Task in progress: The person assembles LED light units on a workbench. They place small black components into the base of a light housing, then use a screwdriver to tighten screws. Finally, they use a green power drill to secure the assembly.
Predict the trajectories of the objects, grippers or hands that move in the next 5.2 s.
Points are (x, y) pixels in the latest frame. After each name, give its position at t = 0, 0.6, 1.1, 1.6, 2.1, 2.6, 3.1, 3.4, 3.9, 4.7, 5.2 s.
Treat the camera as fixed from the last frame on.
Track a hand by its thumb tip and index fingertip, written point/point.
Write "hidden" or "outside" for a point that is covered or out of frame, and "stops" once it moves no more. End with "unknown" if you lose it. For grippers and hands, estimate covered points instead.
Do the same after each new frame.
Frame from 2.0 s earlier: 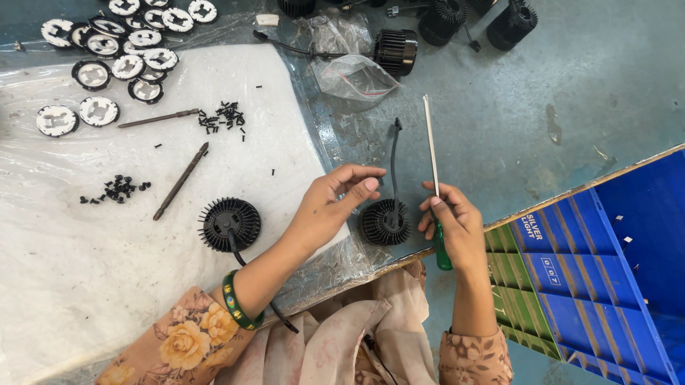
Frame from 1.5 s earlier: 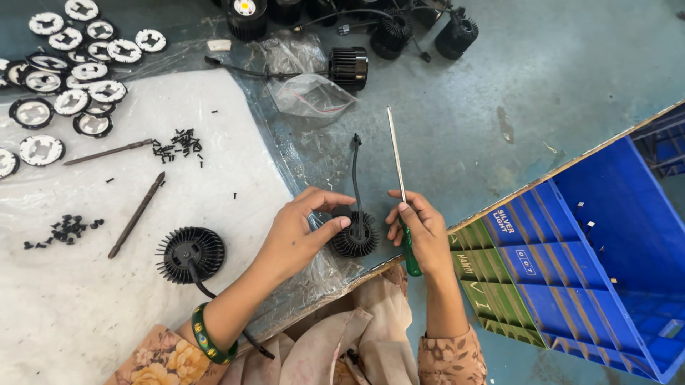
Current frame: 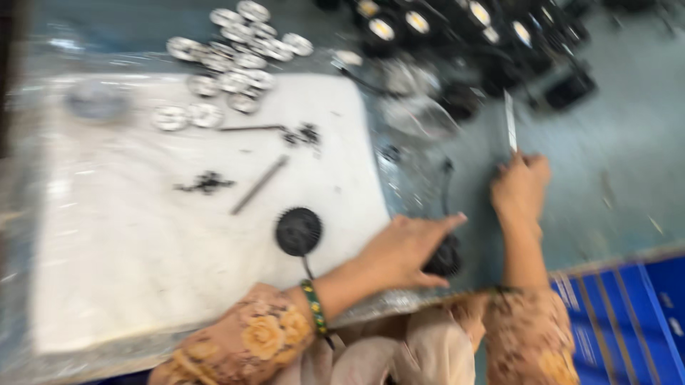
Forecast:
green-handled screwdriver: (515, 152) (499, 156) stops
black finned light housing with cable: (441, 256) (433, 210) (442, 212) (400, 179) (371, 195) (354, 201) (354, 201) (354, 201) (364, 203) (371, 200) (371, 200)
long dark driver bit: (260, 185) (260, 185) (260, 185) (260, 185) (260, 185) (281, 172) (344, 179) (397, 184) (431, 176) (408, 181) (399, 182)
left hand: (442, 289)/(460, 213) (449, 238)/(445, 173) (440, 239)/(465, 171) outside (223, 159)/(222, 157) (295, 189)/(278, 173) (318, 184)/(319, 177) (372, 201)/(368, 183) (366, 233)/(369, 172) (354, 226)/(379, 222) (356, 232)/(380, 221)
right hand: (503, 168)/(514, 154) (485, 212)/(492, 193) (443, 223)/(457, 194) (406, 190)/(425, 164) (410, 218)/(430, 189) (412, 218)/(424, 193) (399, 227)/(401, 206) (394, 191)/(399, 180) (434, 174)/(443, 169) (413, 180)/(416, 173) (396, 179)/(410, 176)

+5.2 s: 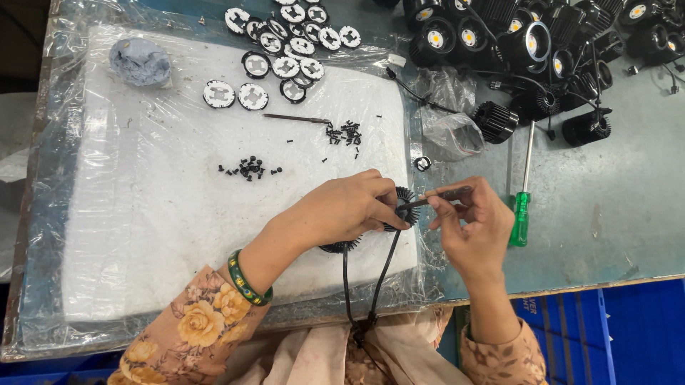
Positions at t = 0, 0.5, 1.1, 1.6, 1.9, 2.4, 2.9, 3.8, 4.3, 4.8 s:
green-handled screwdriver: (524, 187) (524, 187) (524, 187) (524, 187) (524, 187) (524, 187) (524, 187) (565, 257) outside outside
long dark driver bit: (433, 199) (393, 164) (305, 86) (309, 106) (318, 112) (303, 122) (343, 150) (349, 137) hidden hidden
green power drill: hidden outside outside outside outside outside outside (289, 30) hidden hidden
left hand: (379, 235)/(405, 230) (384, 179)/(399, 160) (312, 113)/(323, 96) (317, 128)/(330, 110) (321, 143)/(337, 123) (319, 139)/(339, 122) (366, 192)/(279, 66) (328, 25)/(312, 3) unknown
right hand: (429, 195)/(442, 194) (406, 155)/(422, 133) outside (344, 55)/outside (350, 68)/outside (360, 84)/outside (394, 105)/(436, 11) (549, 281)/(561, 273) (675, 108)/outside (598, 128)/(630, 104)

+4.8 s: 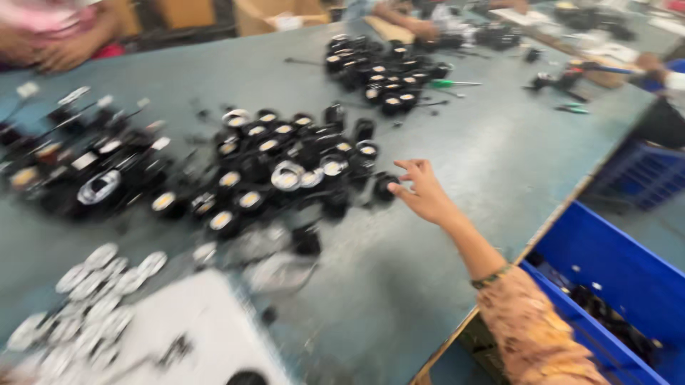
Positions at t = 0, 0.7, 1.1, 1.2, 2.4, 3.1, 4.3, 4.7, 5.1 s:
black finned light housing with cable: (247, 380) (247, 380) (269, 366) (270, 368) (272, 370) (276, 366) (279, 365) (279, 361) (271, 353)
long dark driver bit: hidden outside outside outside (253, 372) outside outside outside outside
green power drill: hidden (246, 254) (307, 257) (300, 261) (317, 248) (284, 274) (308, 263) (325, 255) (334, 267)
right hand: (386, 186)/(392, 158) (290, 293)/(232, 253) (373, 265)/(281, 282) (369, 264)/(278, 278) (388, 230)/(304, 255) (325, 291)/(281, 258) (359, 278)/(306, 250) (353, 299)/(320, 244) (359, 332)/(319, 261)

